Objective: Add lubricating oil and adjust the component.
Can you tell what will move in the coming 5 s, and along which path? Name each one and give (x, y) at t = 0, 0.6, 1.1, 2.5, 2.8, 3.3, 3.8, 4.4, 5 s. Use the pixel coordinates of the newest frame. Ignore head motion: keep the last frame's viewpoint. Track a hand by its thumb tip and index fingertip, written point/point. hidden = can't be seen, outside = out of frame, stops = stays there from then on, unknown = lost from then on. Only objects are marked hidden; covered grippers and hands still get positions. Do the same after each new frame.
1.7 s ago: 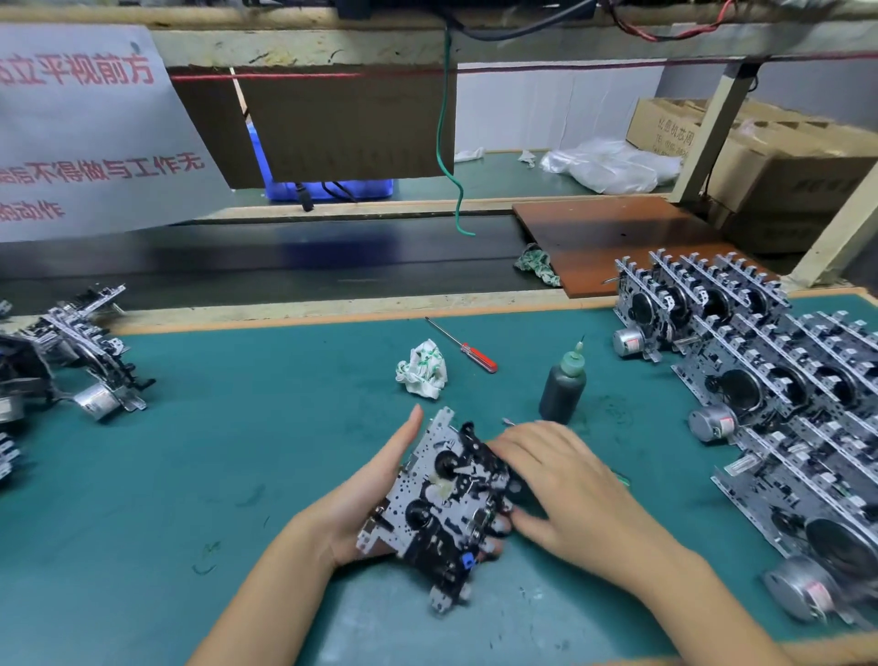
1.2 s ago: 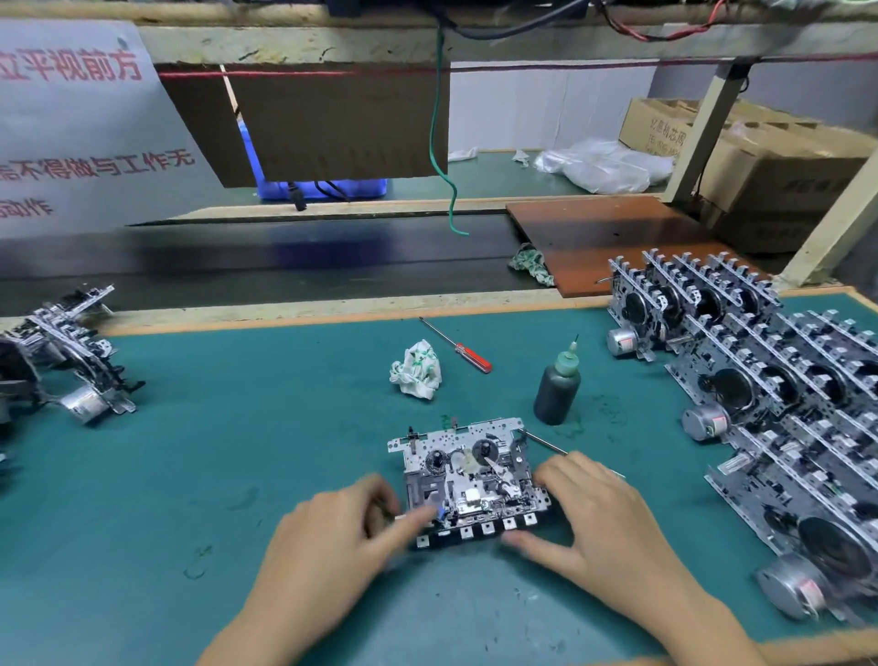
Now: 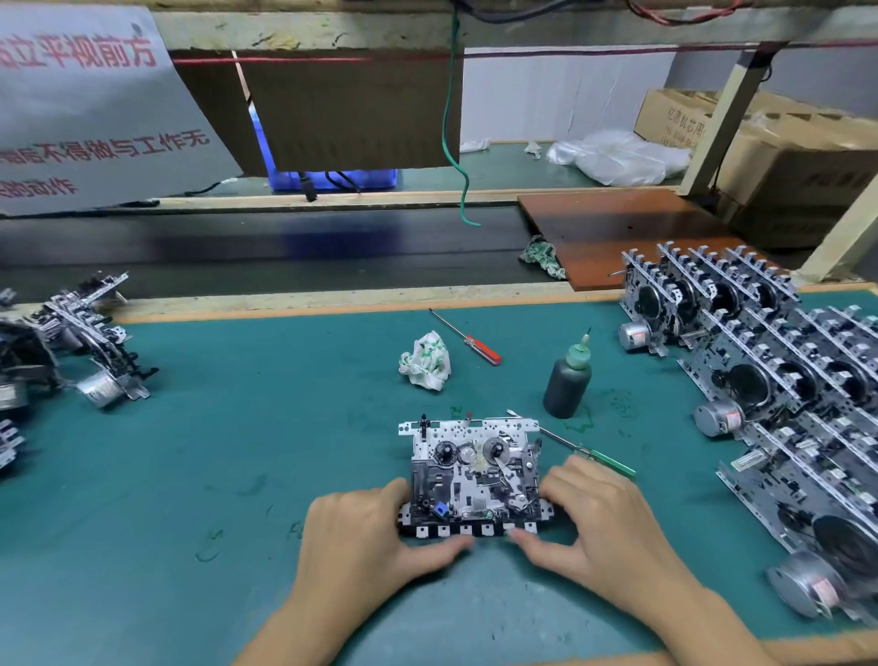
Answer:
metal cassette deck mechanism: (475, 475) (482, 481) (479, 481) (475, 462) (469, 428) (479, 419) (484, 418) (481, 454) (481, 453)
left hand: (473, 548)/(394, 539) (477, 590)/(412, 549) (475, 542)/(397, 550) (420, 465)/(412, 519) (410, 378)/(395, 463) (473, 386)/(488, 372) (480, 387)/(504, 386) (473, 415)/(502, 402) (476, 424)/(501, 409)
right hand: (510, 526)/(557, 519) (506, 527)/(566, 515) (508, 554)/(570, 527) (527, 456)/(554, 479) (505, 387)/(531, 453) (493, 425)/(502, 390) (486, 424)/(492, 388) (482, 456)/(491, 421) (515, 468)/(521, 460)

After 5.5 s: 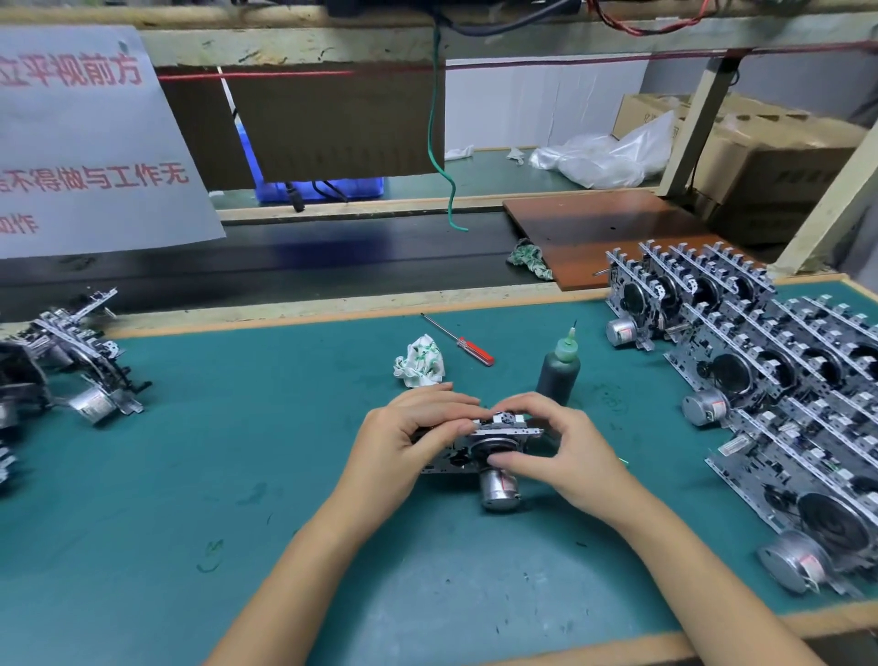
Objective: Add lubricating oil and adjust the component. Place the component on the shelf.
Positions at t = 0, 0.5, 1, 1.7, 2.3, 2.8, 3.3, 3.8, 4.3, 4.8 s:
metal cassette deck mechanism: (480, 450) (481, 450) (482, 449) (650, 335) (685, 377) (676, 379) stops
metal cassette deck mechanism: hidden hidden hidden hidden hidden hidden outside (41, 505) (478, 408) (481, 450)
left hand: (475, 421)/(495, 412) (475, 420)/(499, 413) (480, 421)/(501, 412) (648, 260)/(630, 256) (643, 376)/(692, 316) (470, 416)/(472, 385) outside (39, 553)/outside (441, 461)/(447, 418) (491, 547)/(460, 398)
right hand: (484, 461)/(484, 418) (490, 461)/(491, 417) (511, 440)/(523, 420) (635, 269)/(714, 305) (678, 330)/(721, 347) (459, 408)/(502, 425) (4, 548)/(7, 475) (87, 469)/(116, 394) (524, 384)/(541, 413) (544, 422)/(539, 430)

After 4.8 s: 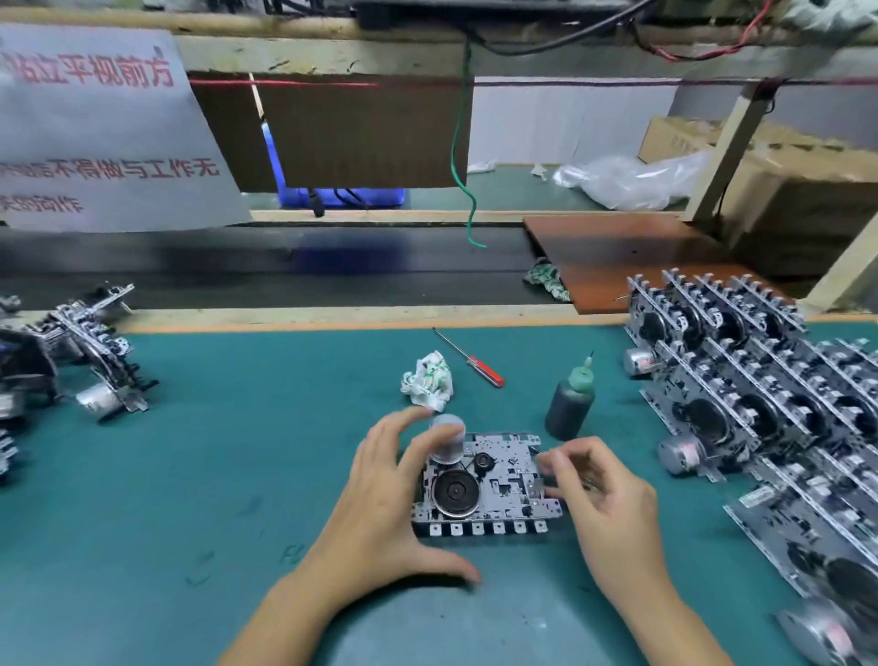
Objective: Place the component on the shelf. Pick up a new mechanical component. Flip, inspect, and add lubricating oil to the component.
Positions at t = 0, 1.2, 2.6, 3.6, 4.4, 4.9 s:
metal cassette deck mechanism: (484, 481) (484, 474) (425, 433) (444, 458) stops
green-handled screwdriver: (574, 475) (574, 475) (574, 475) (564, 535) (578, 541) (575, 543)
left hand: (489, 586)/(467, 423) (471, 549)/(454, 426) (367, 368)/(466, 393) (414, 399)/(479, 431) (421, 398)/(479, 429) (408, 395)/(480, 425)
right hand: (553, 457)/(547, 463) (545, 452)/(544, 463) (510, 436)/(534, 421) (478, 465)/(495, 514) (476, 462)/(531, 518) (477, 452)/(526, 527)

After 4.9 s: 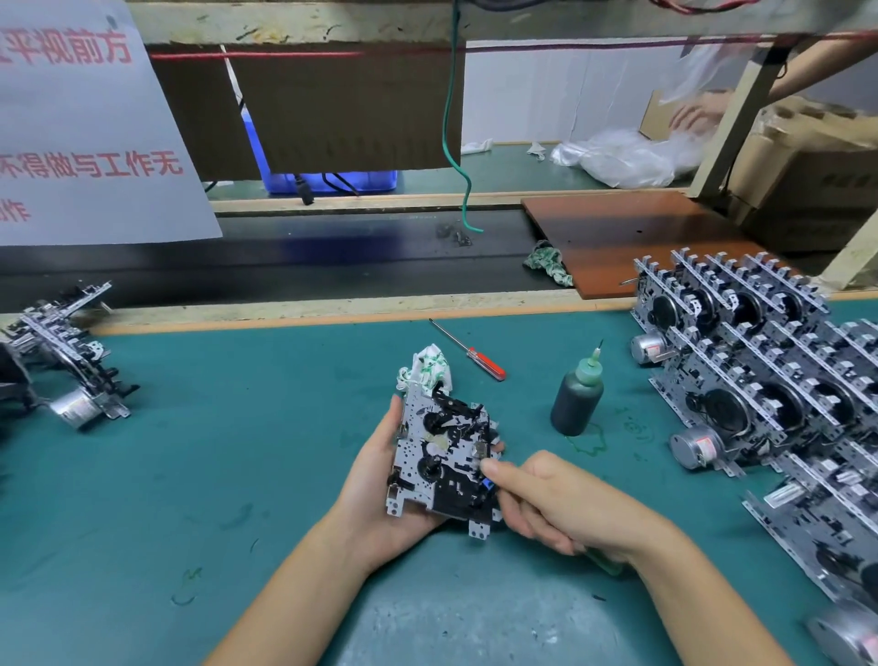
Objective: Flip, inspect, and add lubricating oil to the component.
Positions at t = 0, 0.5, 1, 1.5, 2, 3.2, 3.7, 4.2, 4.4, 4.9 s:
metal cassette deck mechanism: (444, 460) (440, 439) (423, 442) (445, 456) (444, 456) (446, 454) (451, 494) (464, 517) (468, 504) (471, 501)
green-handled screwdriver: (587, 549) (569, 486) (539, 488) stops
dark oil bottle with green nozzle: (576, 397) (576, 397) (576, 397) (568, 379) (572, 398) (575, 374) (557, 398) stops
left hand: (404, 394)/(482, 423) (355, 385)/(464, 409) (377, 392)/(450, 396) (413, 405)/(480, 419) (415, 403)/(483, 415) (403, 396)/(478, 415) (424, 399)/(491, 460) (381, 382)/(452, 488) (403, 427)/(406, 475) (466, 573)/(388, 580)
right hand: (479, 453)/(534, 534) (521, 408)/(510, 461) (564, 378)/(600, 349) (552, 380)/(569, 362) (574, 368)/(562, 386) (580, 369)/(577, 361) (565, 381)/(599, 357) (515, 564)/(545, 511) (509, 558)/(552, 527) (506, 551)/(551, 530)

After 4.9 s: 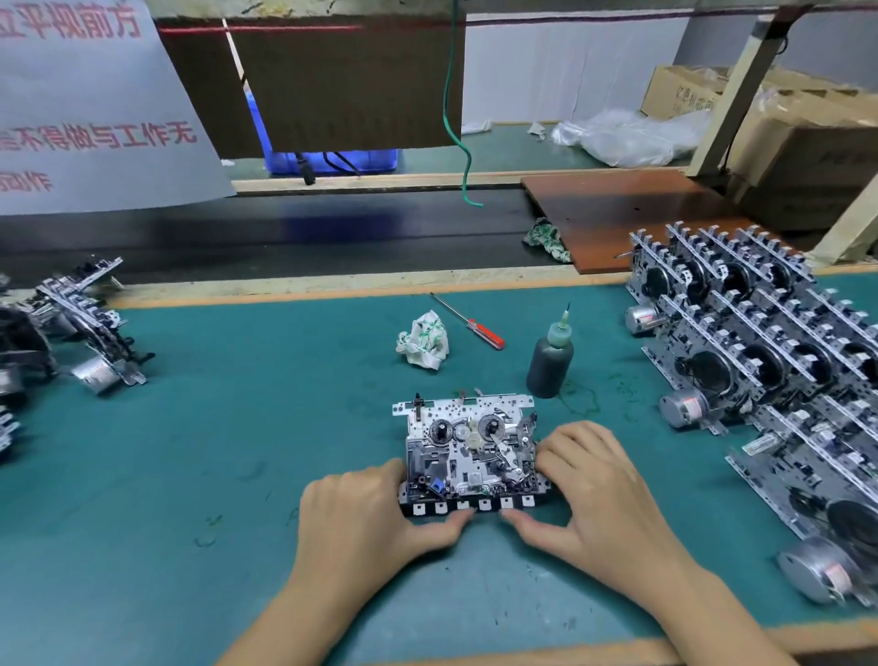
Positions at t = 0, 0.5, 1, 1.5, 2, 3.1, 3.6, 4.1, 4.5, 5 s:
metal cassette deck mechanism: (471, 455) (475, 457) (476, 462) (471, 467) (478, 471) (451, 431) (462, 431) stops
left hand: (466, 516)/(394, 524) (444, 509)/(384, 516) (474, 530)/(387, 521) (471, 530)/(387, 528) (479, 571)/(401, 545) (414, 374)/(354, 425) (465, 394)/(493, 385) stops
right hand: (502, 498)/(545, 482) (504, 510)/(546, 483) (504, 503)/(551, 491) (502, 508)/(549, 492) (496, 511)/(554, 494) (507, 389)/(528, 426) (473, 437)/(469, 399) (481, 440)/(480, 407) (500, 440)/(519, 429) (475, 441)/(474, 390)

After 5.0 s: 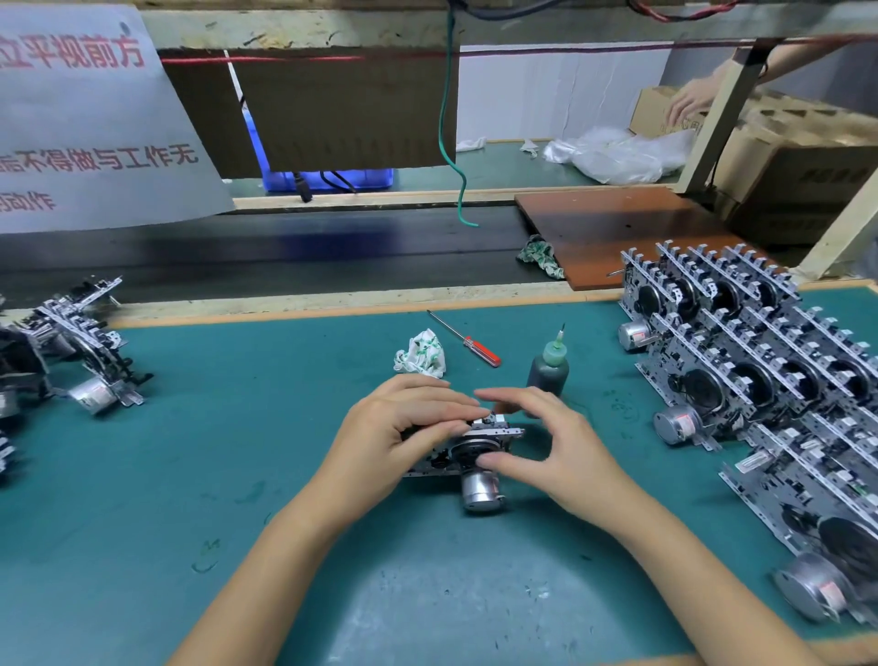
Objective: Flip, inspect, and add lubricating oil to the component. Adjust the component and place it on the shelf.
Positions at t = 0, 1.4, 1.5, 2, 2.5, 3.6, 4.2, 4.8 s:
metal cassette deck mechanism: (460, 453) (464, 445) (490, 421) outside outside hidden hidden hidden
left hand: (462, 419)/(486, 403) (446, 414)/(437, 414) (477, 384)/(471, 382) outside (857, 319)/outside (52, 502)/(39, 469) outside outside
right hand: (473, 460)/(472, 410) (448, 418)/(482, 411) (484, 391)/(521, 391) outside outside (127, 493)/(131, 471) outside outside

